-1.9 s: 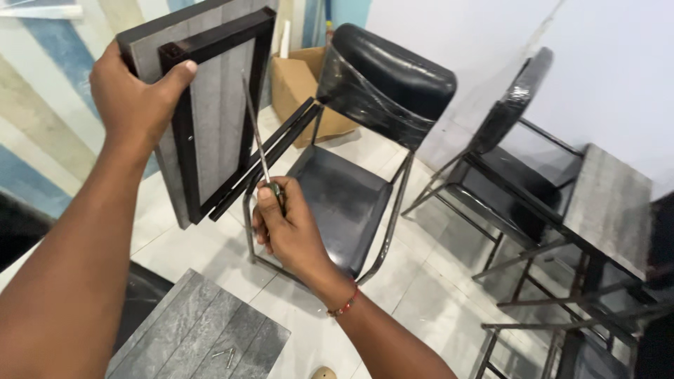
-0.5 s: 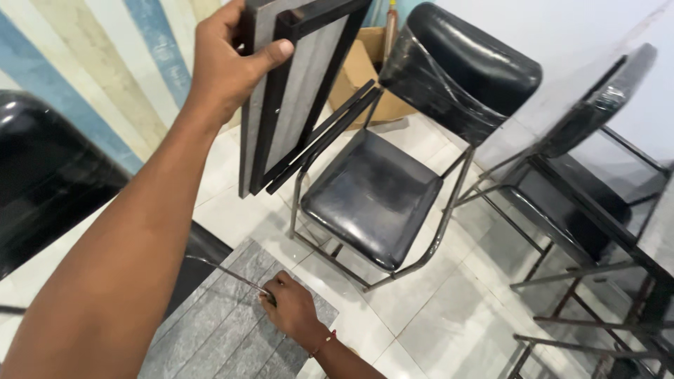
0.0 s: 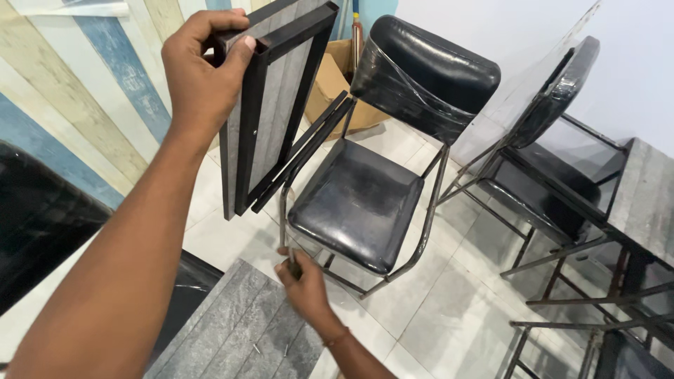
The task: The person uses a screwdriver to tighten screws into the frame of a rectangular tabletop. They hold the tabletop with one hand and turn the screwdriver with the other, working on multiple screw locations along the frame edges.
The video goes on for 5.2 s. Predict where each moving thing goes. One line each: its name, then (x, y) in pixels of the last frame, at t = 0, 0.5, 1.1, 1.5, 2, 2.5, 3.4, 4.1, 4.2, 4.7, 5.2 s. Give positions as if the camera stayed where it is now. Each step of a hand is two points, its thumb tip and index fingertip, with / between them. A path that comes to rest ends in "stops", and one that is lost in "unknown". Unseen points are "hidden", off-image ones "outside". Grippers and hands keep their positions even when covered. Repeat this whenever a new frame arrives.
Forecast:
grey tabletop with black metal frame: (272, 107) (283, 99) (300, 85) (290, 77) (286, 69) (288, 74) (281, 74) (270, 78) stops
green-handled screwdriver: (291, 258) (344, 186) (393, 113) (371, 100) (358, 66) (323, 56) (316, 39) (297, 47) (299, 41) (288, 43) (298, 44)
small silver screw: hidden (317, 187) (359, 129) (338, 99) (329, 69) (293, 59) (287, 45) (280, 47) (279, 42) (279, 50) (281, 41)
left hand: (250, 41)/(239, 15) (223, 38)/(226, 27) (257, 44)/(222, 25) (274, 68)/(250, 15) (268, 67)/(246, 25) (282, 67)/(236, 27) (279, 62)/(243, 36) (273, 61)/(237, 38) stops
right hand: (275, 270)/(276, 257) (331, 181)/(329, 188) (370, 128)/(372, 123) (346, 106)/(345, 100) (335, 74)/(330, 73) (303, 68)/(299, 67) (294, 47)/(295, 57) (281, 47)/(289, 62) (281, 42)/(290, 58) (274, 54)/(284, 60) (285, 41)/(290, 46)

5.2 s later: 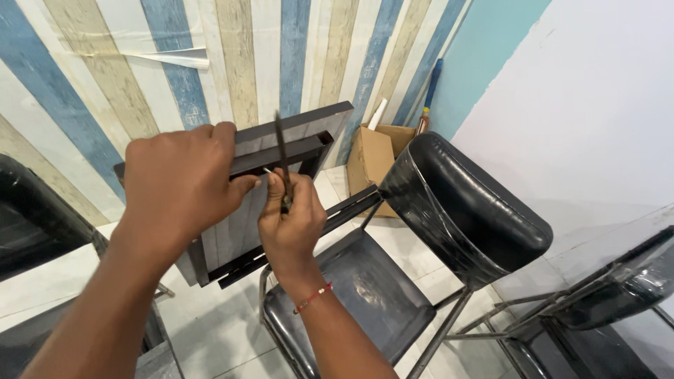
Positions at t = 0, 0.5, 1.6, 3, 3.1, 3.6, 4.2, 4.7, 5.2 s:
grey tabletop with black metal frame: (240, 204) (238, 206) (239, 210) (239, 219) (239, 220) (239, 228) (243, 231) (250, 221) (254, 224)
green-handled screwdriver: (285, 177) (276, 171) (261, 166) (286, 199) (295, 191) (305, 205) (344, 276) (322, 273) (328, 280)
small silver screw: (268, 171) (264, 171) hidden (268, 180) (270, 181) (278, 191) (274, 183) stops
left hand: (255, 185)/(215, 157) (252, 187)/(215, 159) (254, 185)/(218, 151) (249, 198)/(220, 168) (249, 200)/(220, 169) (250, 210)/(229, 173) (267, 196)/(226, 171) (264, 194)/(219, 159) (264, 200)/(219, 161)
right hand: (270, 172)/(278, 176) (263, 172)/(273, 182) (266, 169)/(271, 176) (275, 175)/(267, 196) (272, 179)/(270, 194) (291, 178)/(276, 198) (361, 316)/(356, 269) (337, 317)/(337, 286) (343, 319)/(341, 289)

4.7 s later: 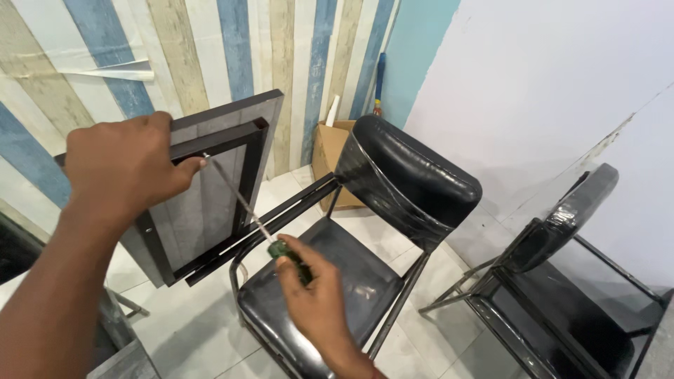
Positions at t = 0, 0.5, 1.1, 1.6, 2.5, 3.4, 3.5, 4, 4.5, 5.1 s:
grey tabletop with black metal frame: (192, 195) (198, 198) (198, 196) (198, 199) (180, 185) (183, 195) (184, 195) (182, 199) (181, 199) (187, 196)
green-handled screwdriver: (263, 230) (266, 232) (265, 233) (266, 234) (251, 199) (270, 199) (271, 202) (275, 210) (258, 219) (273, 222)
left hand: (200, 169)/(154, 143) (203, 175)/(155, 145) (203, 174)/(152, 147) (200, 174)/(150, 149) (188, 151)/(159, 142) (192, 162)/(145, 142) (190, 164)/(142, 146) (190, 169)/(143, 153) (194, 171)/(142, 146) (195, 172)/(145, 149)
right hand: (280, 263)/(280, 240) (282, 260)/(280, 239) (283, 263)/(280, 242) (278, 274)/(285, 241) (288, 236)/(283, 211) (287, 225)/(301, 216) (290, 211)/(303, 215) (290, 240)/(298, 224) (275, 244)/(279, 232) (293, 232)/(275, 241)

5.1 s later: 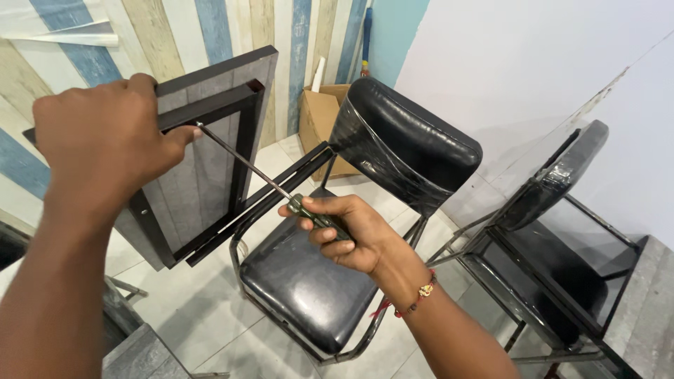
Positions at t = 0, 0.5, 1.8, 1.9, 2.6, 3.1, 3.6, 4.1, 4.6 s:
grey tabletop with black metal frame: (184, 168) (182, 174) (193, 163) (191, 164) (193, 157) (181, 171) (182, 169) (187, 165) (197, 170)
green-handled screwdriver: (282, 192) (291, 175) (279, 216) (278, 215) (277, 211) (274, 190) (280, 199) (269, 199) (285, 206)
left hand: (191, 141)/(131, 115) (195, 140)/(138, 125) (199, 152)/(145, 136) (199, 152)/(146, 136) (197, 150)/(144, 133) (190, 142)/(138, 119) (190, 139)/(134, 120) (189, 139)/(135, 122) (193, 150)/(139, 132)
right hand: (305, 200)/(285, 211) (314, 202)/(315, 179) (296, 240)/(290, 235) (293, 239)/(297, 225) (300, 227)/(294, 227) (285, 224)/(293, 197) (292, 225)/(300, 205) (282, 224)/(293, 201) (315, 211)/(295, 229)

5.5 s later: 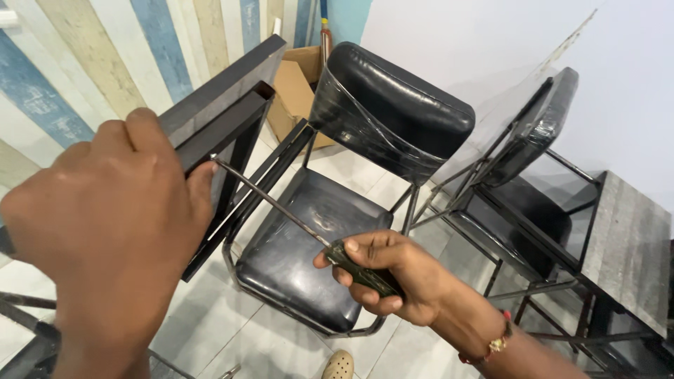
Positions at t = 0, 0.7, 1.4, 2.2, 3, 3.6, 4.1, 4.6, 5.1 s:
grey tabletop with black metal frame: (216, 174) (207, 178) (201, 187) (191, 187) (187, 193) (199, 197) (209, 192) (207, 196) (207, 200)
green-handled screwdriver: (316, 236) (312, 217) (313, 210) (303, 207) (302, 209) (306, 214) (307, 229) (314, 218) (309, 228)
left hand: (199, 171)/(133, 176) (194, 167)/(127, 156) (195, 165)/(122, 155) (182, 164)/(106, 157) (190, 162)/(104, 143) (200, 167)/(117, 148) (209, 167)/(127, 149) (210, 168)/(132, 155) (212, 169)/(134, 157)
right hand: (348, 243)/(326, 260) (343, 244)/(343, 227) (335, 239)/(339, 203) (329, 244)/(325, 207) (337, 214)/(329, 217) (323, 236)/(320, 211) (336, 235)/(311, 252) (334, 249)/(328, 214) (328, 262)/(322, 226)

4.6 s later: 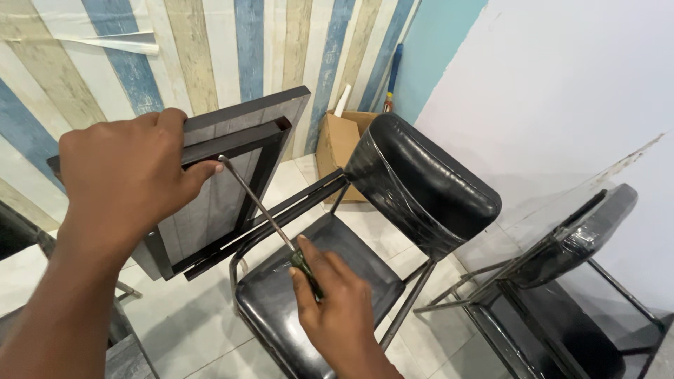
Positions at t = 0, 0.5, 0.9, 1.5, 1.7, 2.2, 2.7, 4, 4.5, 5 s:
grey tabletop with black metal frame: (205, 195) (205, 197) (205, 197) (204, 197) (206, 196) (210, 194) (208, 199) (206, 196) (180, 190) (191, 179)
green-handled screwdriver: (285, 239) (277, 246) (285, 248) (283, 243) (282, 246) (278, 253) (276, 265) (182, 120) (163, 96) (164, 89)
left hand: (217, 174)/(162, 148) (217, 175)/(163, 150) (215, 181)/(160, 152) (214, 181)/(159, 149) (217, 183)/(160, 151) (214, 183)/(164, 150) (211, 184)/(162, 145) (185, 150)/(110, 109) (162, 130)/(37, 73) (160, 124)/(47, 99)
right hand: (293, 271)/(299, 240) (282, 281)/(289, 248) (301, 273)/(284, 260) (289, 265)/(301, 248) (290, 262)/(284, 257) (306, 256)/(274, 272) (299, 273)/(272, 285) (201, 153)/(209, 124) (179, 131)/(186, 102) (185, 124)/(187, 95)

